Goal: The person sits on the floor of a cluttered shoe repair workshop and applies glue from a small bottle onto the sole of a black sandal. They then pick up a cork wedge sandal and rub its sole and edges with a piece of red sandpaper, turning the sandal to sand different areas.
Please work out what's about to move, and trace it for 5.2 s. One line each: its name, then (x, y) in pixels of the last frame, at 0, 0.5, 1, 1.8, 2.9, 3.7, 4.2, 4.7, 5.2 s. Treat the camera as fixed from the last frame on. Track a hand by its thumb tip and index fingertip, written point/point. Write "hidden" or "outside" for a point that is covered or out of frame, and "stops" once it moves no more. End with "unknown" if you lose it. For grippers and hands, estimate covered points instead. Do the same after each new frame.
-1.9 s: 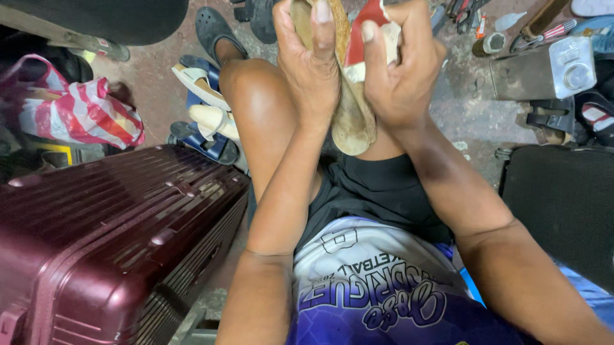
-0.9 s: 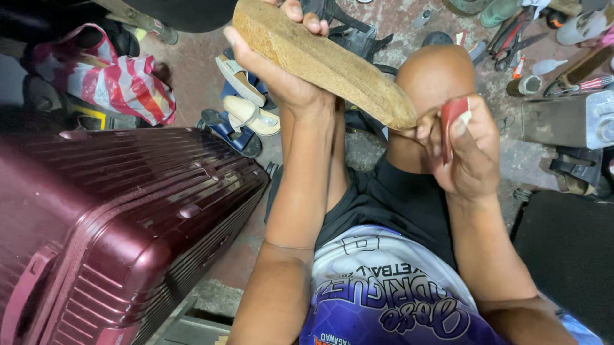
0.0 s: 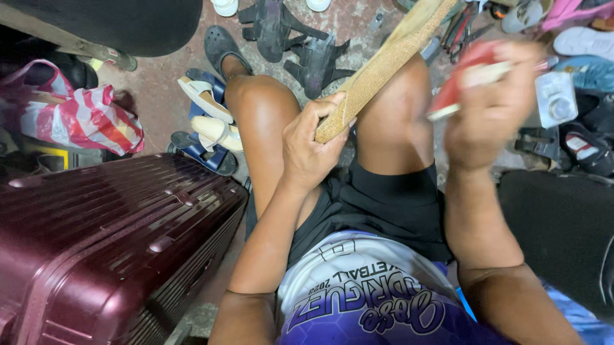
red sandpaper piece: (467, 79) (383, 80) (364, 108) (401, 93) (349, 124) (441, 42) (402, 54) (365, 96) (345, 106)
strapless cork wedge sole: (386, 62) (380, 67) (380, 66) (363, 79) (369, 67) (379, 90) (365, 92) (338, 113) (336, 112)
left hand: (348, 123)/(337, 103) (350, 131)/(347, 94) (350, 133)/(346, 94) (353, 125)/(338, 92) (342, 132)/(327, 104) (358, 127)/(354, 124) (367, 44)/outside (285, 21)/(327, 38) (287, 13)/(324, 43)
right hand: (461, 70)/(480, 57) (388, 71)/(389, 60) (374, 85)/(376, 76) (398, 86)/(404, 73) (365, 107)/(356, 98) (448, 29)/(449, 17) (407, 53)/(408, 31) (364, 106)/(371, 77) (341, 105)/(349, 86)

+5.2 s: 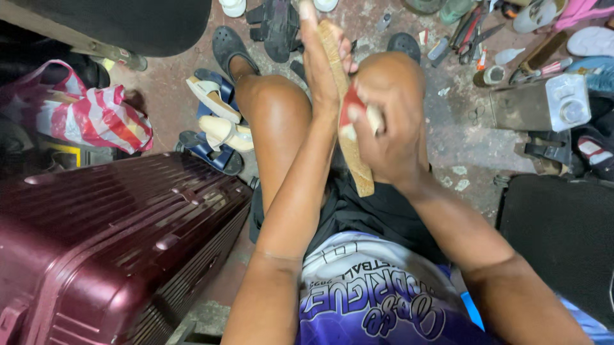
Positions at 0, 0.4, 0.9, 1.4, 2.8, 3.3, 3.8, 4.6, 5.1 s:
red sandpaper piece: (355, 110) (356, 110) (366, 93) (360, 89) (415, 134) (431, 142) (434, 119) (436, 102) (440, 106)
strapless cork wedge sole: (345, 115) (344, 112) (351, 124) (353, 124) (300, 118) (348, 115) (319, 71) (174, 109) (208, 139)
left hand: (297, 16)/(334, 45) (302, 25)/(338, 47) (305, 29)/(338, 45) (315, 30)/(337, 60) (254, 60)/(280, 59) unknown
right hand: (350, 108)/(359, 90) (352, 101)/(365, 84) (365, 86)/(383, 80) (359, 74)/(372, 69) (424, 130)/(413, 114) (443, 137)/(427, 125) (443, 117)/(434, 99) (445, 98)/(442, 87) (455, 100)/(449, 94)

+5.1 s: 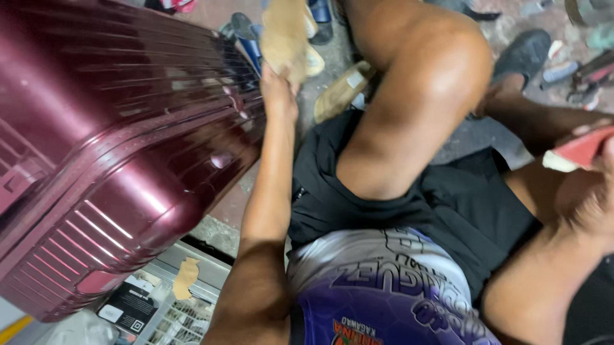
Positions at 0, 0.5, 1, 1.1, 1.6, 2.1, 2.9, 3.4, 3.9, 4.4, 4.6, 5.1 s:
red sandpaper piece: (580, 150) (572, 136) (568, 136) (567, 136) (563, 137) (556, 130) outside outside (612, 146) outside outside (583, 156)
strapless cork wedge sole: (285, 40) (340, 90) (337, 83) stops
cream strapped cork sandal: (312, 59) (312, 59) (312, 59) (312, 59) (293, 37) (296, 27) outside outside outside outside outside outside
left hand: (273, 65)/(277, 55) (318, 116)/(314, 103) (294, 75)/(306, 94) (286, 73)/(298, 82) (275, 46)/(279, 46) (274, 44)/(279, 47) outside outside/(609, 102) (583, 100)/(579, 95) outside outside outside
right hand: (608, 156)/(600, 143) (604, 141)/(598, 128) (592, 157)/(586, 159) (589, 152)/(584, 152) (574, 146)/(578, 143) (558, 134)/(570, 124) outside outside outside outside outside (590, 154)/(610, 139)

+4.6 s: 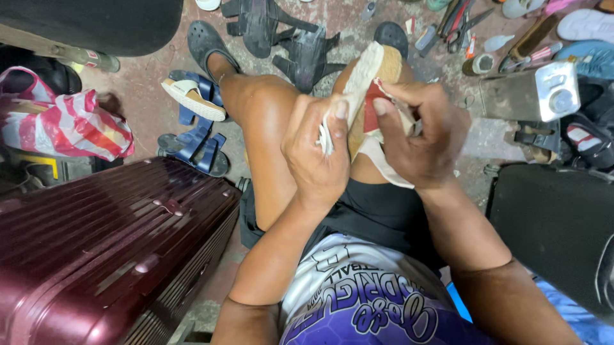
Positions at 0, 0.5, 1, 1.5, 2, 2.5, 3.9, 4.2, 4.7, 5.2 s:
red sandpaper piece: (377, 105) (368, 131) (367, 127) (365, 133) (368, 125) (375, 123) (446, 83) (449, 89) (428, 87) hidden
cream strapped cork sandal: (363, 103) (362, 105) (365, 101) (372, 101) (378, 101) (372, 101) (218, 132) (173, 146) (204, 145) (233, 148)
left hand: (338, 103)/(341, 100) (330, 93)/(333, 91) (332, 96)/(337, 93) (342, 99)/(346, 93) (347, 97)/(350, 96) (342, 102)/(346, 96) (163, 126)/(172, 117) (138, 155)/(144, 146) (174, 148)/(181, 143) (204, 132)/(188, 135)
right hand: (380, 101)/(395, 96) (374, 127)/(371, 114) (372, 120)/(367, 105) (372, 123)/(371, 109) (374, 118)/(376, 106) (382, 108)/(385, 99) (448, 90)/(446, 89) (453, 79)/(442, 85) (438, 81)/(431, 69) (447, 96)/(448, 84)

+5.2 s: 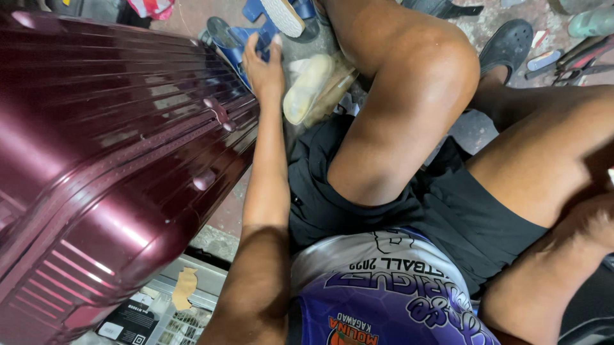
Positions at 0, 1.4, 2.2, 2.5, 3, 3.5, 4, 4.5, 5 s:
red sandpaper piece: hidden outside outside outside outside outside (601, 197) (564, 189) (554, 195)
cream strapped cork sandal: (283, 15) (526, 74) (613, 194) (577, 196) (562, 180) (575, 188) (580, 192) (584, 193) (579, 188)
left hand: (277, 41)/(254, 35) (403, 149)/(424, 87) (525, 191)/(557, 153) (508, 169)/(530, 147) (478, 199)/(530, 183) (519, 193)/(516, 154) (524, 189)/(526, 178) (532, 179)/(535, 173) (527, 176)/(534, 170)
right hand: (612, 160)/outside outside outside outside outside outside (611, 190)/outside (588, 185)/(597, 176) (569, 190)/(579, 186)

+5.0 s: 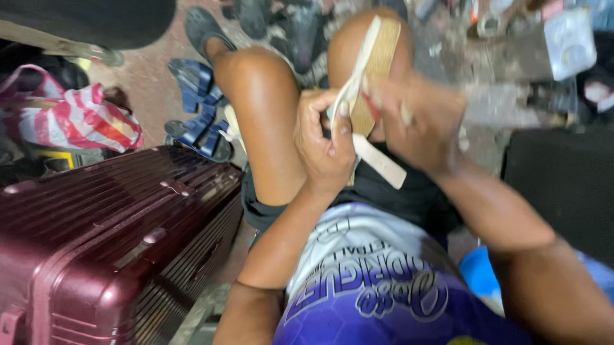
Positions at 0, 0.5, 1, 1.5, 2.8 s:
red sandpaper piece: (372, 105) (377, 116) (376, 114) (386, 82) (379, 87)
right hand: (384, 95)/(375, 88) (378, 104)/(376, 97) (380, 99)/(382, 89) (391, 73)/(399, 65) (386, 71)/(392, 67)

